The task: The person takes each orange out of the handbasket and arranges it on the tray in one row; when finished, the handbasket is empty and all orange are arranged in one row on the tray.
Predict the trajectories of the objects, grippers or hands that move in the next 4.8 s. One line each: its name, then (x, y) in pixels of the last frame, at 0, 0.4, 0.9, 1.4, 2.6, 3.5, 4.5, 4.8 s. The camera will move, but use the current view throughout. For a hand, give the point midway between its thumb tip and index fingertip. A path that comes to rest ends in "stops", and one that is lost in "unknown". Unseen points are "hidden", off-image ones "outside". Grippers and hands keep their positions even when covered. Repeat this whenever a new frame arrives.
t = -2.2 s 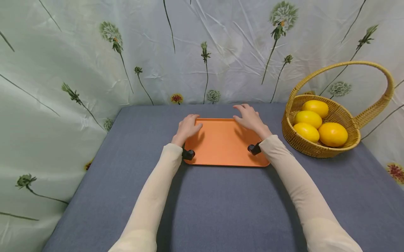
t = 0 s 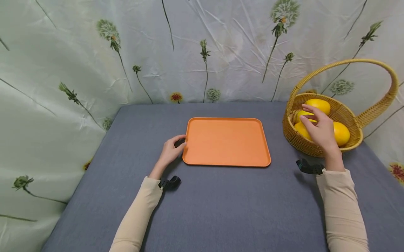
yellow-orange round orange: (304, 131) (304, 131) (304, 131) (304, 131) (306, 131) (312, 120) (305, 112) (300, 111)
right hand: (300, 110) (317, 110) (314, 117) (305, 126) (304, 130) (320, 113) (315, 106) (311, 106)

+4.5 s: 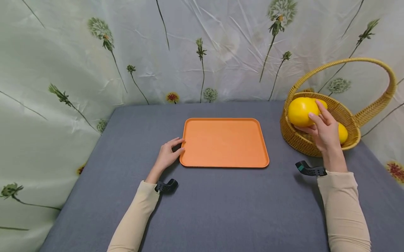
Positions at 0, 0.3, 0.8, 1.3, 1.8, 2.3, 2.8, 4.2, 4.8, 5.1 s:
yellow-orange round orange: (303, 112) (298, 111) (281, 112) (268, 113) (255, 117) (243, 120) (232, 123) (205, 131) (200, 133) (196, 133)
right hand: (313, 106) (309, 106) (291, 106) (275, 107) (261, 111) (248, 114) (234, 116) (202, 125) (197, 131) (194, 131)

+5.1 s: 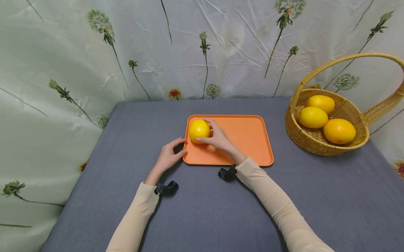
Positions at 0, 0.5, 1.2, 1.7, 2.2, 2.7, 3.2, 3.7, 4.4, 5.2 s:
right hand: (197, 128) (193, 130) (193, 130) (195, 129) (192, 131) (194, 130) (196, 129) (203, 128) (220, 123) (253, 115)

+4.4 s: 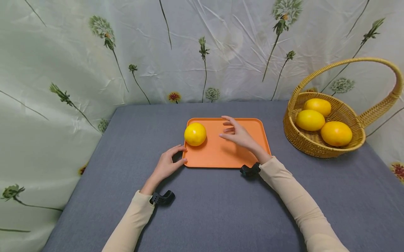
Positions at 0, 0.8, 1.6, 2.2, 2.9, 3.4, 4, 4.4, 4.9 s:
right hand: (219, 125) (252, 117) (288, 111) (309, 111) (306, 115) (305, 120) (303, 124) (302, 119) (306, 115)

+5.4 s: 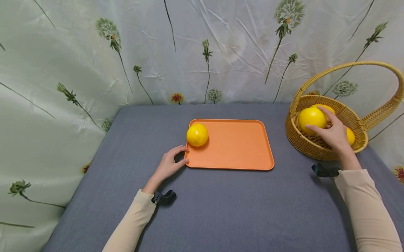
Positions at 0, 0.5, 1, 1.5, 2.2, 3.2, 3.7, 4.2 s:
yellow-orange round orange: (312, 120) (315, 117) (310, 114) (296, 115) (276, 119) (256, 130) (248, 132) (237, 130)
right hand: (312, 115) (317, 112) (314, 111) (300, 112) (280, 115) (258, 126) (251, 127) (238, 124)

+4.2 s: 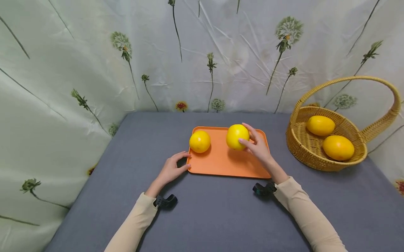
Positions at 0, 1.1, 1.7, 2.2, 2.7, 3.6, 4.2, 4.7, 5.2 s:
yellow-orange round orange: (238, 137) (222, 143) (220, 143) (221, 143) (220, 143) (220, 143) (223, 144) (221, 142) (218, 140)
right hand: (240, 131) (221, 136) (220, 136) (220, 138) (218, 140) (219, 140) (220, 139) (222, 141) (219, 139)

